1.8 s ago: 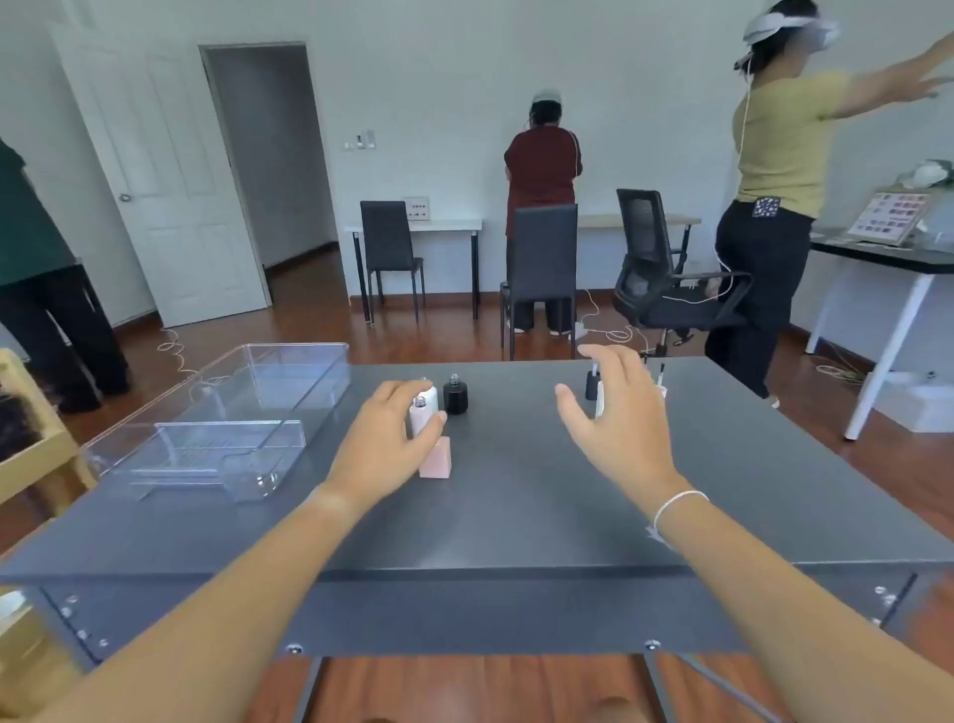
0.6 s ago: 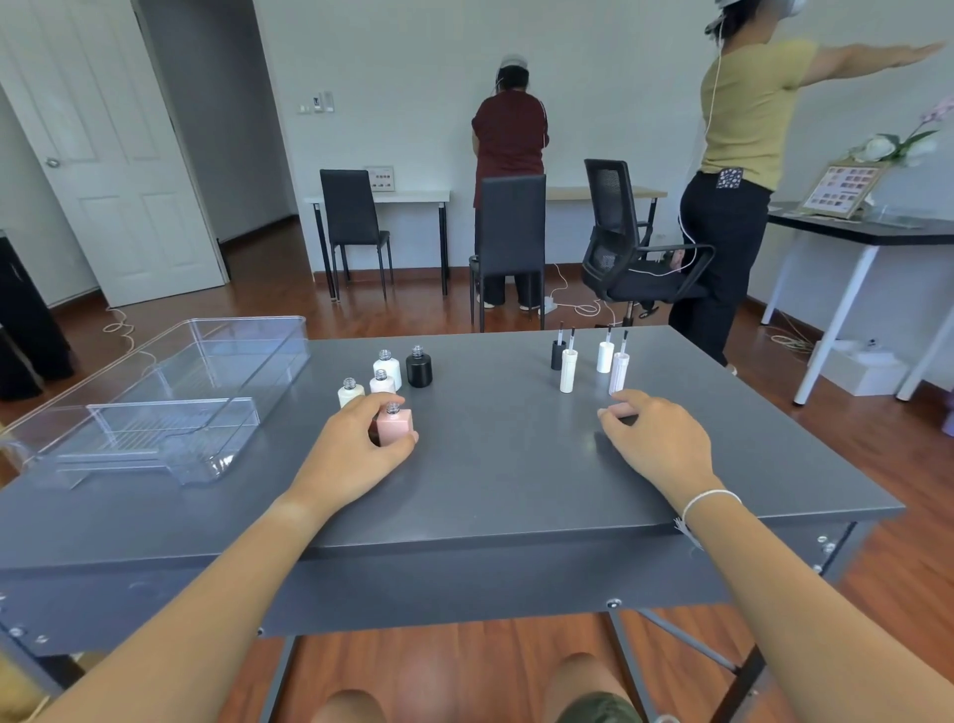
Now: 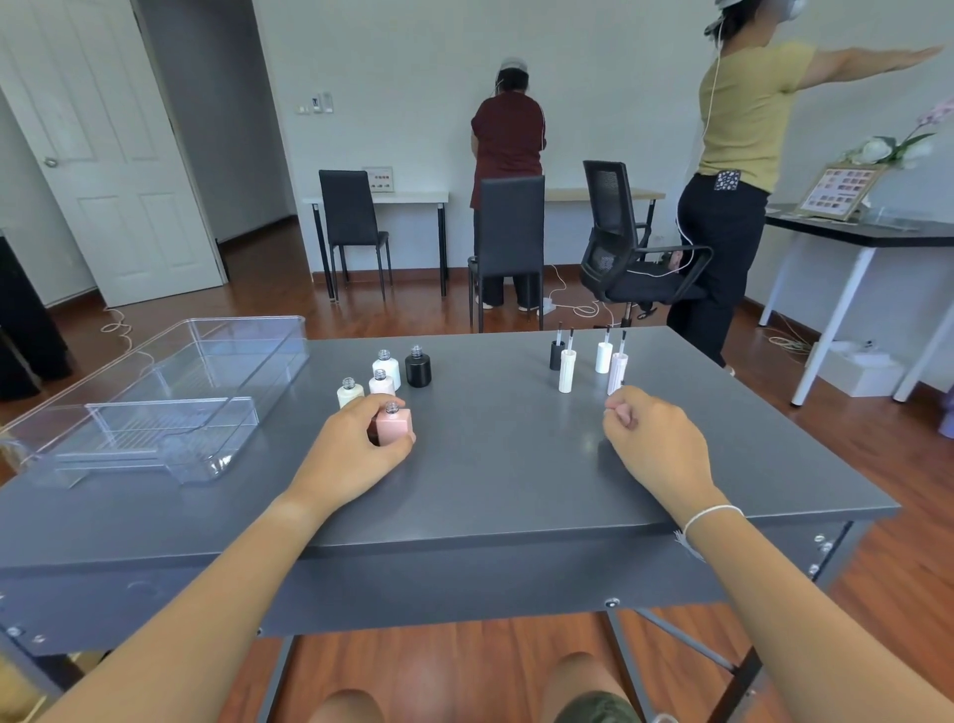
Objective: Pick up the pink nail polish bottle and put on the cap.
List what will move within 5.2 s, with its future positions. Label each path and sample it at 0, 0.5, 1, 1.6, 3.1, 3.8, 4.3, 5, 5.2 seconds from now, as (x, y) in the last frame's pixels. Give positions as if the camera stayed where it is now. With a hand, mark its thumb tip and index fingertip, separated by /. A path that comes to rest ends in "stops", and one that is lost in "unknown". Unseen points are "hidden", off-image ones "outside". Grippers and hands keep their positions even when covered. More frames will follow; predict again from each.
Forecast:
pink brush cap: (619, 410) (564, 393) (481, 377) (473, 385) (442, 409) (443, 411) stops
right hand: (621, 411)/(611, 412) (569, 399)/(563, 381) (493, 378)/(479, 374) (486, 380)/(469, 377) (450, 406)/(440, 406) (447, 405)/(454, 416) (448, 395)/(461, 423) (453, 402)/(455, 413) (451, 395)/(471, 428)

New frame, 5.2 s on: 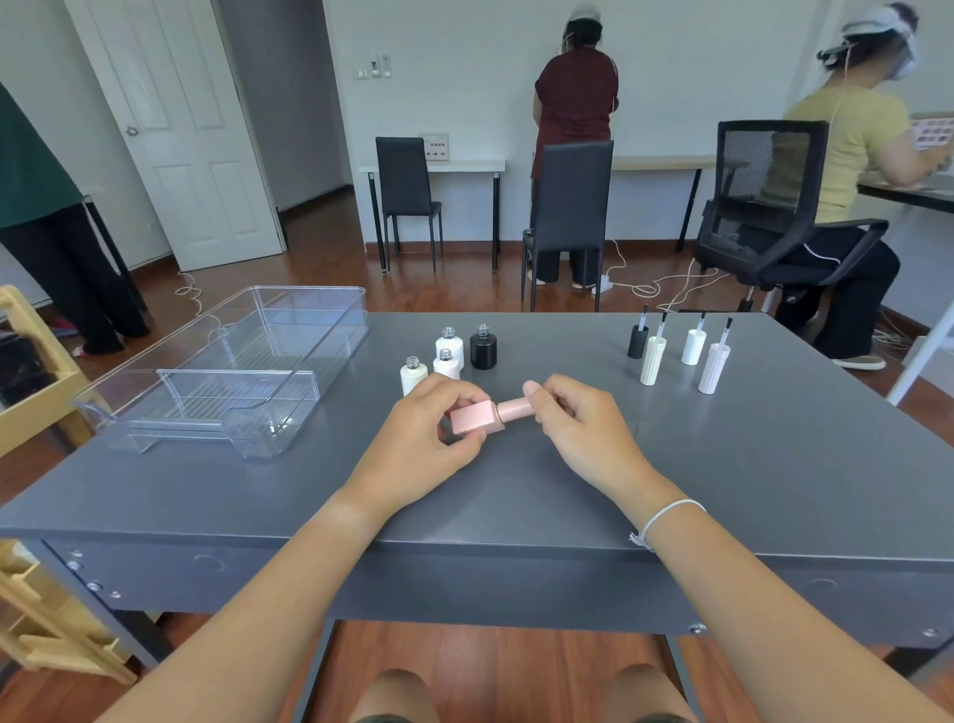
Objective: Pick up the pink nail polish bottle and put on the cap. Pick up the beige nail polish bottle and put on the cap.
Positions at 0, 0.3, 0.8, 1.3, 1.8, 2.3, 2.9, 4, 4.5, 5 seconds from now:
pink square nail polish bottle: (474, 419) (474, 418) (474, 419) (491, 409) (548, 336) stops
pink brush cap: (517, 408) (520, 405) (519, 407) (527, 390) (552, 309) stops
beige nail polish bottle: (413, 376) (413, 376) (413, 376) (413, 376) (413, 376) (413, 376) (413, 376) (415, 380) (442, 383) (455, 395)
beige ribbed brush cap: (651, 361) (651, 361) (651, 361) (651, 361) (651, 361) (651, 361) (651, 361) (652, 350) (550, 369) (546, 379)
left hand: (479, 432)/(495, 407) (480, 431)/(493, 406) (479, 432)/(493, 406) (485, 430)/(497, 395) (492, 438)/(490, 420) (492, 438)/(488, 419) (486, 431)/(487, 419) (427, 378)/(420, 369) (457, 394)/(459, 368) (477, 410)/(461, 382)
right hand: (527, 383)/(546, 421) (529, 394)/(535, 410) (530, 392)/(538, 411) (538, 371)/(547, 399) (550, 280)/(571, 301) (543, 288)/(563, 300) (556, 313)/(572, 334) (644, 352)/(644, 361) (543, 369)/(532, 363) (528, 385)/(529, 381)

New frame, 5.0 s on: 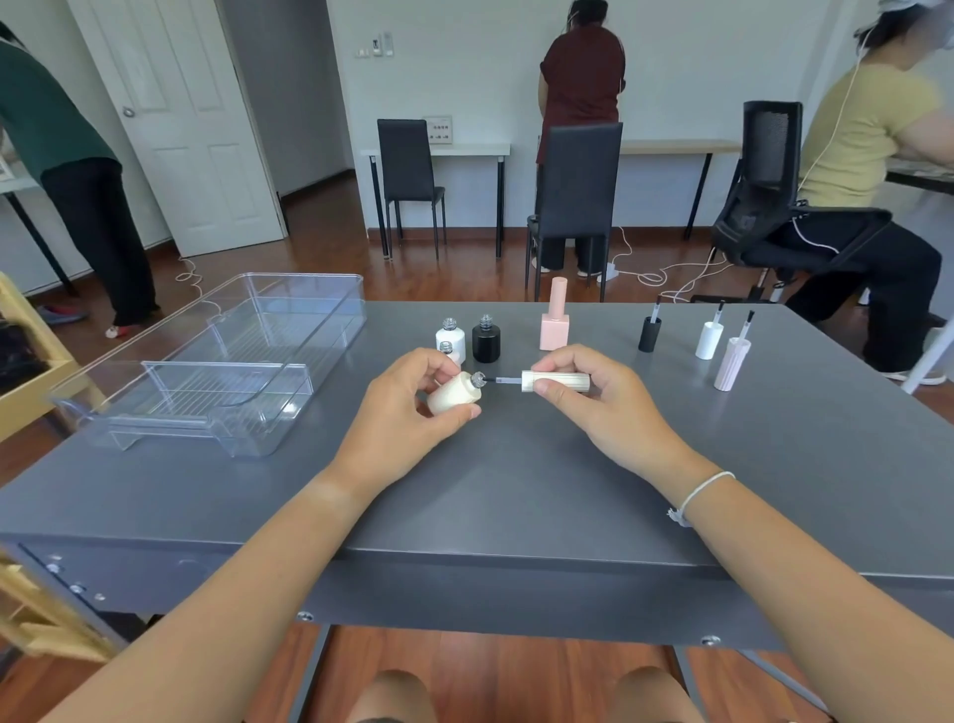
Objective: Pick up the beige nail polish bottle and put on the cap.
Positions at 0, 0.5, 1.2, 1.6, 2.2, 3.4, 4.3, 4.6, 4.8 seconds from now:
beige nail polish bottle: (455, 394) (457, 397) (462, 405) (464, 407) (464, 406) (463, 406) (464, 406) (464, 406) (476, 403)
beige ribbed brush cap: (556, 382) (559, 380) (531, 389) (516, 397) (522, 391) (518, 391) (517, 392) (516, 392) (523, 381)
left hand: (478, 408)/(462, 379) (480, 411)/(467, 382) (485, 422)/(483, 391) stops
right hand: (534, 382)/(534, 378) (536, 380)/(534, 377) (524, 396)/(512, 384) (521, 376)/(532, 404) (527, 388)/(531, 379) (533, 382)/(539, 389) (533, 384)/(540, 394) (534, 381)/(540, 397) (542, 367)/(544, 381)

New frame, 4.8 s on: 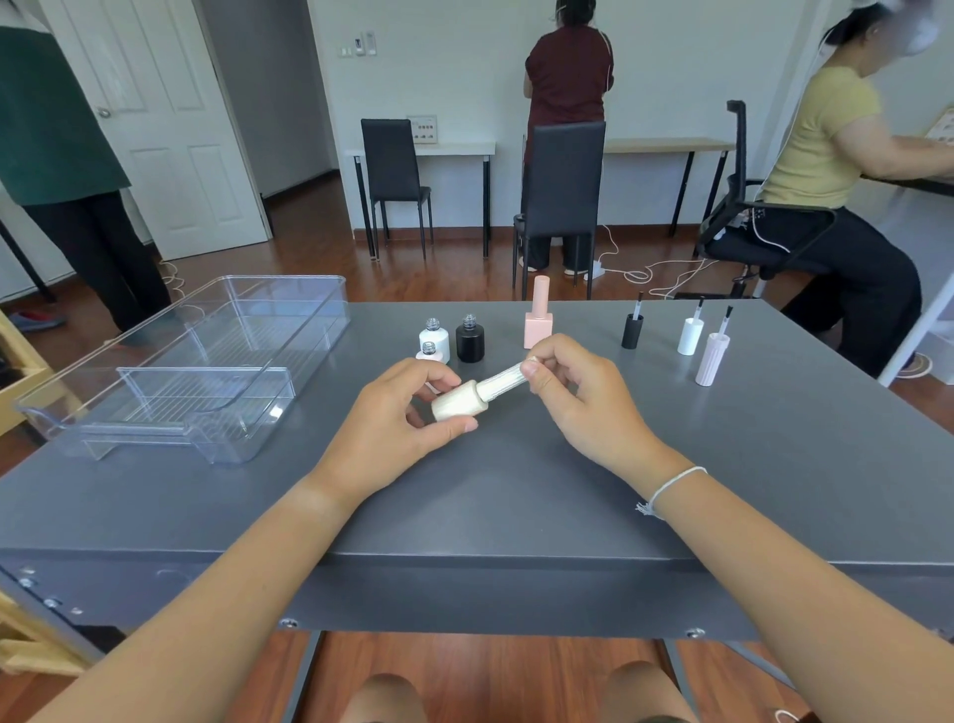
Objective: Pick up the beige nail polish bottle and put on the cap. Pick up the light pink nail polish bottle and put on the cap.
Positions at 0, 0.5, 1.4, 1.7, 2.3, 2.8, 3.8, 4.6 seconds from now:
beige nail polish bottle: (459, 402) (579, 328) (565, 326) stops
beige ribbed brush cap: (505, 380) (587, 290) (570, 285) stops
light pink nail polish bottle: hidden (431, 369) (432, 370) (434, 370) (444, 375) (449, 376) stops
light pink ribbed brush cap: (711, 359) (711, 359) (711, 359) (711, 359) (711, 359) (675, 343) (539, 363) (533, 369)
left hand: (473, 420)/(465, 389) (436, 375)/(406, 341) (445, 373)/(431, 362) (446, 374)/(436, 364) (454, 382)/(446, 365) (458, 387)/(453, 366) (463, 389)/(461, 358) (467, 397)/(470, 367)
right hand: (524, 365)/(526, 379) (587, 258)/(583, 270) (578, 263)/(575, 260) (595, 299)/(585, 294) (698, 336)/(737, 332) (665, 334)/(665, 356) (513, 357)/(520, 360) (510, 366)/(511, 364)

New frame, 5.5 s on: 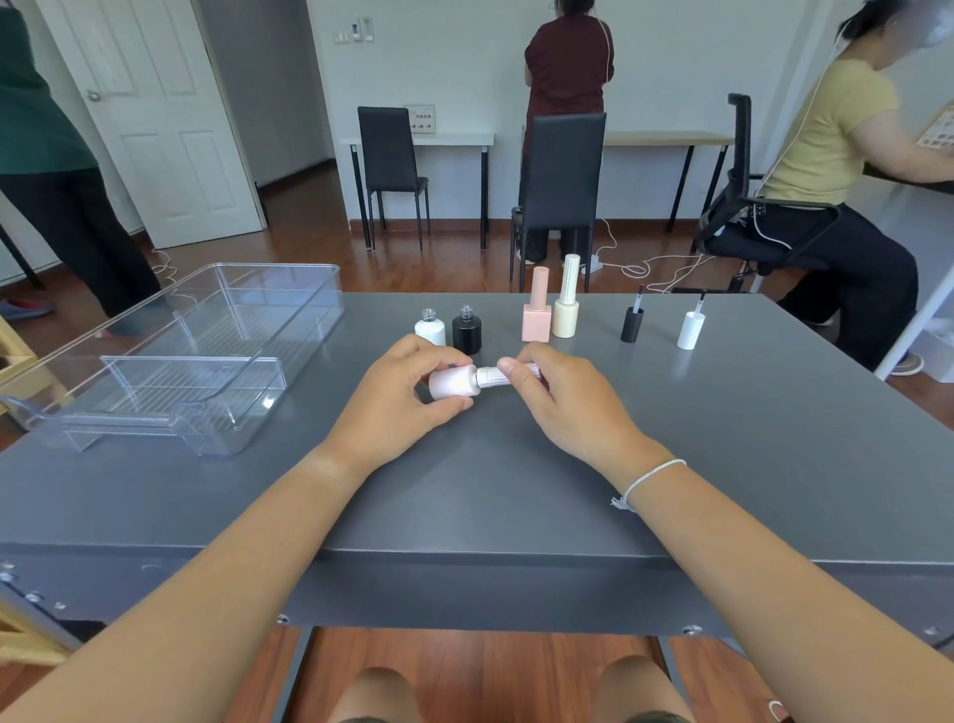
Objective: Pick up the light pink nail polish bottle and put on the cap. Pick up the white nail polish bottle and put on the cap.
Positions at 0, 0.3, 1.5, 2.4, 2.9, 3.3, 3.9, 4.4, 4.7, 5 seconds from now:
light pink nail polish bottle: (453, 383) (454, 383) (453, 383) (455, 383) (563, 365) (603, 308) (589, 317) stops
light pink ribbed brush cap: (505, 374) (507, 373) (505, 376) (504, 371) (581, 317) (611, 265) (595, 278) stops
white nail polish bottle: (429, 329) (429, 329) (429, 329) (429, 329) (429, 329) (429, 329) (434, 333) (436, 338) (442, 336) (452, 337)
left hand: (468, 399)/(477, 361) (470, 402)/(478, 363) (468, 402)/(476, 365) (469, 398)/(478, 362) (453, 368)/(443, 327) (436, 351)/(405, 312) (438, 341)/(425, 322) (439, 345)/(430, 322) (444, 343)/(438, 321) (452, 347)/(446, 322)
right hand: (504, 358)/(518, 381) (505, 369)/(511, 371) (513, 361)/(525, 379) (512, 363)/(524, 378) (577, 304)/(579, 313) (613, 252)/(608, 256) (606, 264)/(591, 265) (620, 252)/(603, 239) (661, 276)/(647, 269) (639, 315)/(647, 305)

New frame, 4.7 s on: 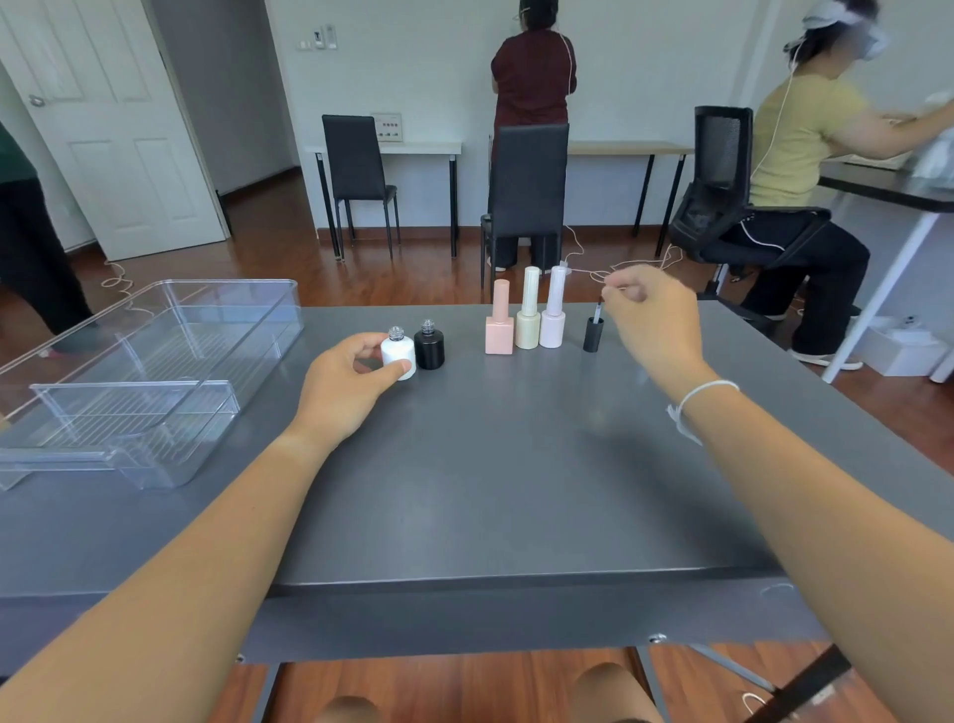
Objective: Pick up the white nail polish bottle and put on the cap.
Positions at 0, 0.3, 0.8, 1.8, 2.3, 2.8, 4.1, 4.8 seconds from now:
white nail polish bottle: (398, 355) (408, 356) (405, 355) (408, 358) (405, 357) (408, 365) (428, 381) (429, 380)
white brush cap: (646, 340) (646, 340) (646, 340) (650, 332) (560, 316) (482, 358) (468, 371) (465, 369)
left hand: (405, 359)/(398, 337) (413, 363)/(406, 338) (415, 365)/(407, 339) (417, 366)/(409, 341) (420, 370)/(412, 343) (428, 383)/(419, 353) (449, 400)/(447, 363) (450, 399)/(448, 361)
right hand: (617, 288)/(604, 281) (599, 325)/(607, 315) (589, 326)/(595, 326) (652, 327)/(654, 335) (558, 317)/(569, 318) (472, 363)/(466, 348) (463, 377)/(473, 376) (479, 360)/(490, 371)

